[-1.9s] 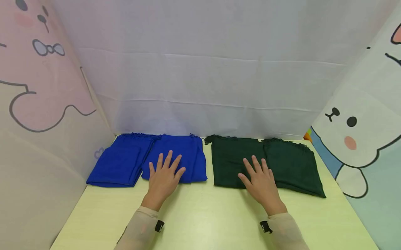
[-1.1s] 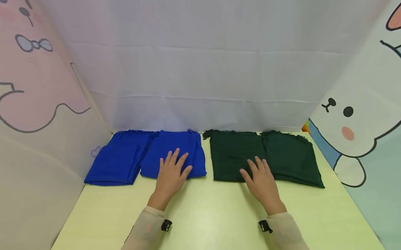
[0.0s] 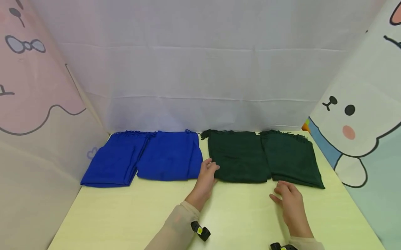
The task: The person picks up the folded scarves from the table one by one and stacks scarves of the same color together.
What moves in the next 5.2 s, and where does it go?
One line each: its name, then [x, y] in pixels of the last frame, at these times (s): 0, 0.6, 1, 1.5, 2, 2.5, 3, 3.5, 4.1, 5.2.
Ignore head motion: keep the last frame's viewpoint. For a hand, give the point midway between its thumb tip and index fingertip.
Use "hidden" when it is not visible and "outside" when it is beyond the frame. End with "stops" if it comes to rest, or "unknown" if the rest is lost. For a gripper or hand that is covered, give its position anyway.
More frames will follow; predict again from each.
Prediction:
dark green folded scarf: [237, 156] [238, 156] [237, 155] [235, 155] [235, 158] [238, 165] [239, 171] [240, 179] [240, 180] [234, 174]
left hand: [213, 163] [216, 162] [217, 161] [212, 164] [216, 171] [215, 178] [216, 185] [216, 194] [213, 192] [267, 167]
right hand: [277, 182] [265, 182] [262, 174] [261, 167] [261, 171] [263, 179] [266, 187] [270, 198] [276, 197] [300, 197]

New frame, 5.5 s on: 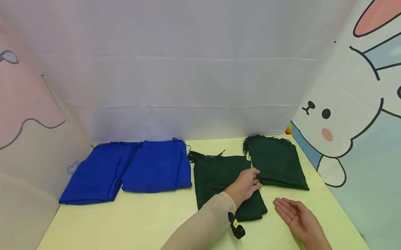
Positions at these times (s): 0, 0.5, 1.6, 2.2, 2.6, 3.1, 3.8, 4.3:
dark green folded scarf: [277, 162] [277, 163] [275, 162] [277, 163] [278, 167] [279, 169] [290, 173] [297, 169]
left hand: [257, 171] [264, 168] [268, 170] [260, 173] [260, 175] [265, 173] [270, 168] [273, 165]
right hand: [287, 199] [287, 199] [295, 175] [293, 176] [294, 180] [298, 181] [311, 174] unknown

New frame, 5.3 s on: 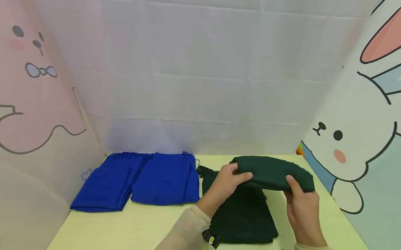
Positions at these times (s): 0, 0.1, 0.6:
dark green folded scarf: hidden [268, 171] [252, 161]

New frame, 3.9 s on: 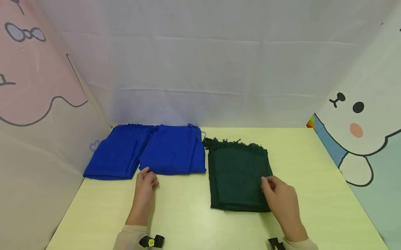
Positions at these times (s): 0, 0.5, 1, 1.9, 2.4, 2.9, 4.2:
blue folded scarf: [174, 150] [174, 150] [174, 149] [175, 149] [174, 148] [173, 154] [174, 169]
left hand: [152, 171] [139, 165] [142, 156] [144, 159] [144, 161] [140, 164] [139, 179]
right hand: [260, 180] [210, 163] [205, 161] [199, 159] [195, 156] [195, 161] [199, 172]

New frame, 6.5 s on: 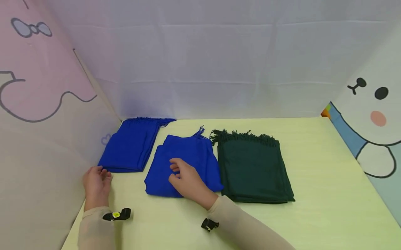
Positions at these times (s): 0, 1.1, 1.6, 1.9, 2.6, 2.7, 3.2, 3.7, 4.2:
left hand: [97, 165] [101, 156] [106, 155] [106, 159] [113, 152] [112, 153] [113, 159] [115, 158] [114, 145]
right hand: [169, 167] [153, 157] [151, 157] [150, 158] [151, 149] [149, 147] [150, 151] [147, 146] [155, 137]

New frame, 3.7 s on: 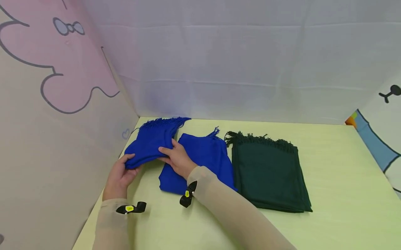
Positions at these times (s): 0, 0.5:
left hand: [132, 152] [133, 140]
right hand: [163, 143] [171, 134]

